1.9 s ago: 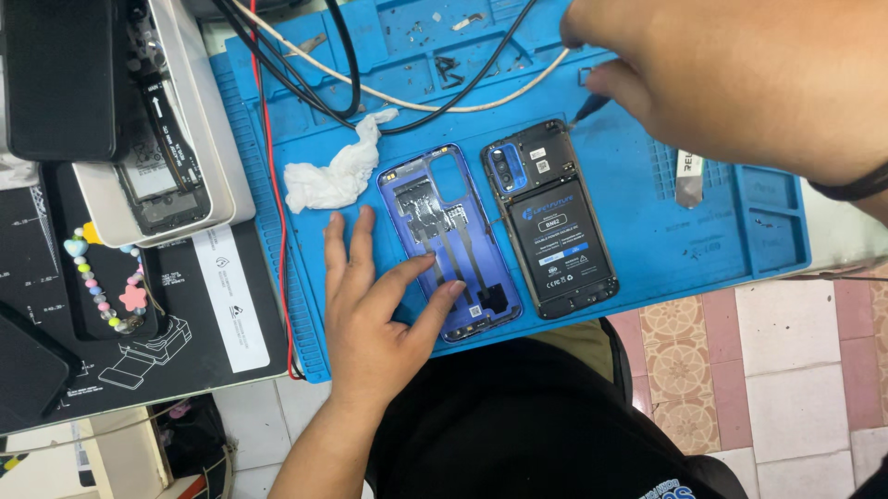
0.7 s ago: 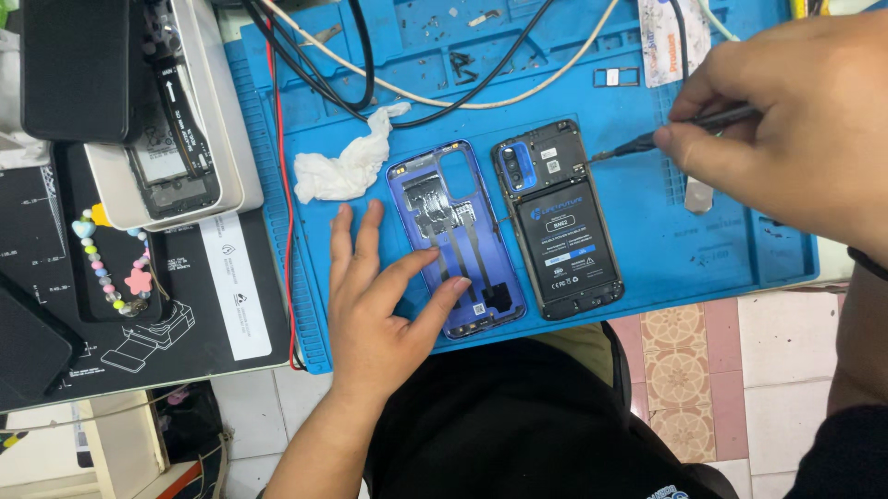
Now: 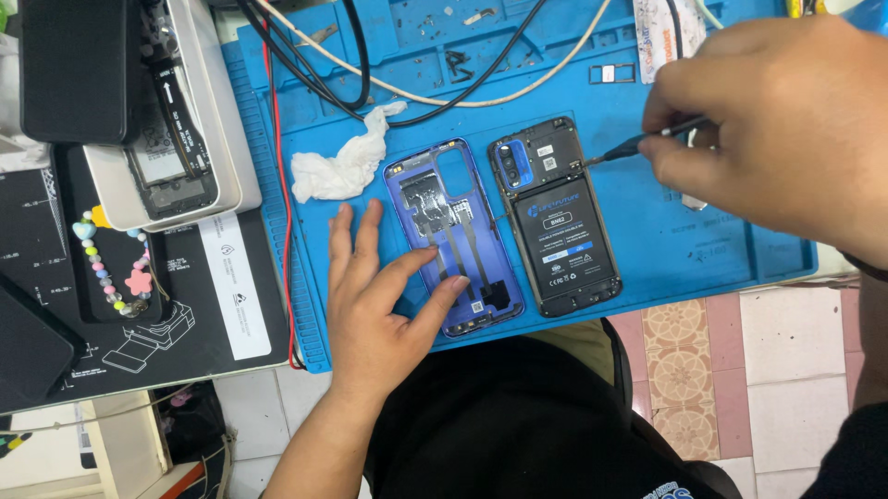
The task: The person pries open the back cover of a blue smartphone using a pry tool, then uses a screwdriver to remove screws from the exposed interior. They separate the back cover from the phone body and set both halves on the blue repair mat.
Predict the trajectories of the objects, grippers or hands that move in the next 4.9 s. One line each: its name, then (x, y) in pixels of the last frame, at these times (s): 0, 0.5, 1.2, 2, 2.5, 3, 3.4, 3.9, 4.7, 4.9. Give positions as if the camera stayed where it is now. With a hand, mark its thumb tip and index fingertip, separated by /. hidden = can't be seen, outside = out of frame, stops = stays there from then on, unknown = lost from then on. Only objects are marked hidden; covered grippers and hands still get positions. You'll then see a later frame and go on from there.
precision screwdriver: (659, 136) (610, 151) (640, 180) (641, 144) (605, 138) (567, 133) (541, 263) (634, 207) (588, 190) (603, 192)
left hand: (458, 285)/(430, 254) (457, 285)/(429, 254) (459, 288)/(434, 257) (457, 288)/(443, 273) (455, 287)/(439, 267) (456, 285)/(440, 264) (464, 296)/(454, 272) (466, 294)/(443, 266) stops
right hand: (652, 142)/(661, 119) (640, 143)/(624, 84) (652, 199)/(649, 169) (630, 145)/(647, 121) (577, 157)/(583, 121) (598, 141)/(584, 118) (565, 275)/(564, 249) (650, 211)/(668, 195) (589, 196)/(608, 172) (602, 191)/(617, 177)

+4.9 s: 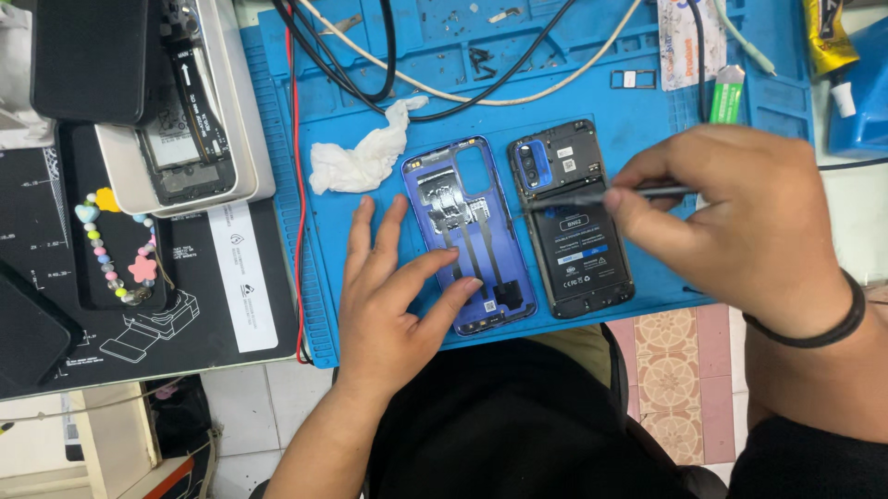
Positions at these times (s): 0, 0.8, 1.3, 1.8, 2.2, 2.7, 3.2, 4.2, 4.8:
precision screwdriver: (617, 195) (619, 186) (621, 187) (697, 208) (634, 214) (654, 239) stops
left hand: (472, 289)/(451, 257) (470, 285)/(449, 257) (469, 286)/(448, 257) (465, 290)/(443, 258) (451, 291)/(426, 259) (554, 330)/(536, 277) (582, 342)/(565, 262) (589, 350)/(564, 262) (583, 343)/(565, 263)
right hand: (614, 195)/(631, 181) (623, 181)/(642, 172) (623, 182)/(644, 176) (694, 220)/(715, 221) (620, 237)/(648, 214) (571, 189)/(554, 121) (580, 196)/(548, 125) (574, 192)/(546, 124) (573, 194)/(546, 124)

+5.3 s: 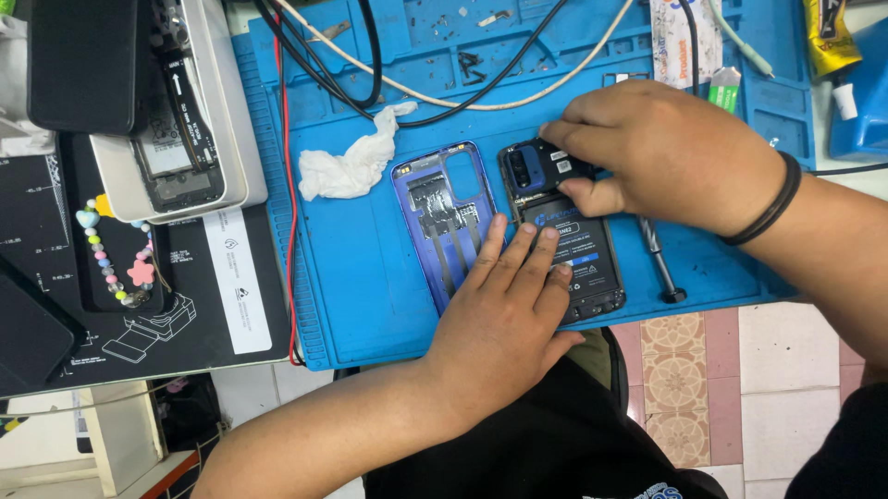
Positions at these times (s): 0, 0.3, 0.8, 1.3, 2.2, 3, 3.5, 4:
black motherboard cover with blue camera surround: (547, 164) (547, 166) (440, 202) (443, 181) stops
left hand: (577, 344)/(563, 269) (577, 346)/(563, 268) (590, 392)/(576, 318) (480, 346)/(454, 321) (440, 317)/(411, 301) (498, 336)/(471, 298) (405, 317)/(388, 283) unknown
right hand: (566, 197)/(547, 135) (564, 200)/(545, 131) (468, 241)/(436, 171) (509, 135)/(497, 120) (656, 229)/(647, 196) (554, 203)/(552, 186) (459, 193)/(453, 184) (431, 196)/(426, 171)

